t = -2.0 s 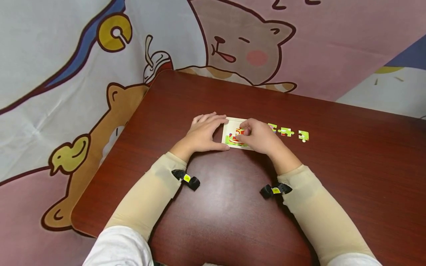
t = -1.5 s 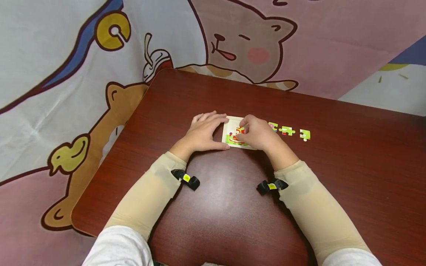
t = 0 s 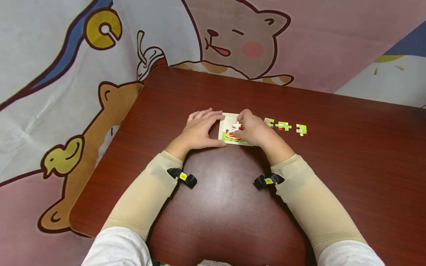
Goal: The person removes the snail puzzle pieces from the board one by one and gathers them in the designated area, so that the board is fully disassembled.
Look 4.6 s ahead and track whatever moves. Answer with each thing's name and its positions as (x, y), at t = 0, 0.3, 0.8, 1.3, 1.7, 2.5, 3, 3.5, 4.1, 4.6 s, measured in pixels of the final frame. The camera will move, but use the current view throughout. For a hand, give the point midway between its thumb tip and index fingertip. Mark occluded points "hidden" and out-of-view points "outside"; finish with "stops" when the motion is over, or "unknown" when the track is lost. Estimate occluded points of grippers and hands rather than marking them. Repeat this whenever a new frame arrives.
red and yellow center puzzle piece: (236, 126) (237, 126) (238, 126) (237, 125) (238, 126) (260, 124) (280, 133) (284, 134) (284, 137) hidden
right hand: (241, 126) (242, 126) (242, 126) (241, 126) (240, 126) (262, 123) (284, 131) (288, 134) (289, 137) (278, 127)

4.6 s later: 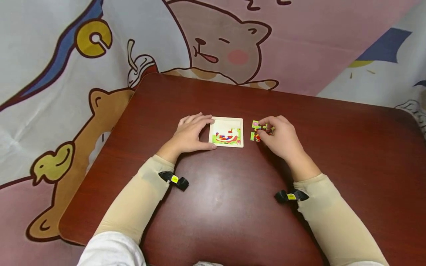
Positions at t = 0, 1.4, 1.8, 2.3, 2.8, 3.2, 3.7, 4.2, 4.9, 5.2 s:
pale green edge puzzle piece with red tab: (236, 132) (236, 132) (235, 131) (235, 131) (236, 130) (236, 131) (240, 129) (263, 132) (286, 141) (288, 142)
right hand: (265, 128) (239, 135) (238, 134) (238, 133) (241, 132) (242, 130) (247, 126) (272, 128) (293, 138) (296, 138)

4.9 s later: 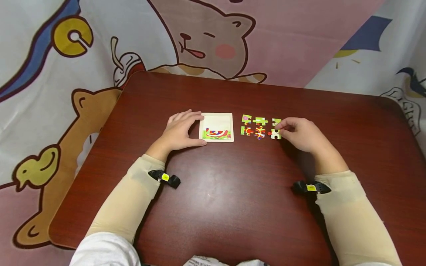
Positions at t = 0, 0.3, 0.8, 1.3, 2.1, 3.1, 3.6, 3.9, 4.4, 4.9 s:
right hand: (282, 130) (285, 131) (285, 131) (284, 129) (230, 127) (211, 133) (211, 133) (211, 133) (211, 133) (219, 128)

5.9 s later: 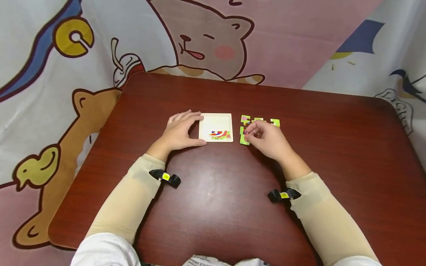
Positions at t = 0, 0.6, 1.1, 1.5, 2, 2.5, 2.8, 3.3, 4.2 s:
right hand: (251, 135) (250, 139) (234, 138) (219, 136) (221, 136) (222, 135) (222, 136) (222, 136) (225, 133)

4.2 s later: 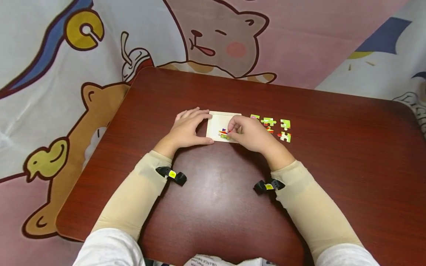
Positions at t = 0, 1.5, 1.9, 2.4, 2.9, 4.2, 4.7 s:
edge puzzle piece with red, white and blue stripes: (225, 134) (268, 145) (269, 146) hidden hidden hidden (269, 147)
right hand: (234, 133) (277, 144) (277, 142) (257, 139) (239, 136) (241, 135) (251, 130)

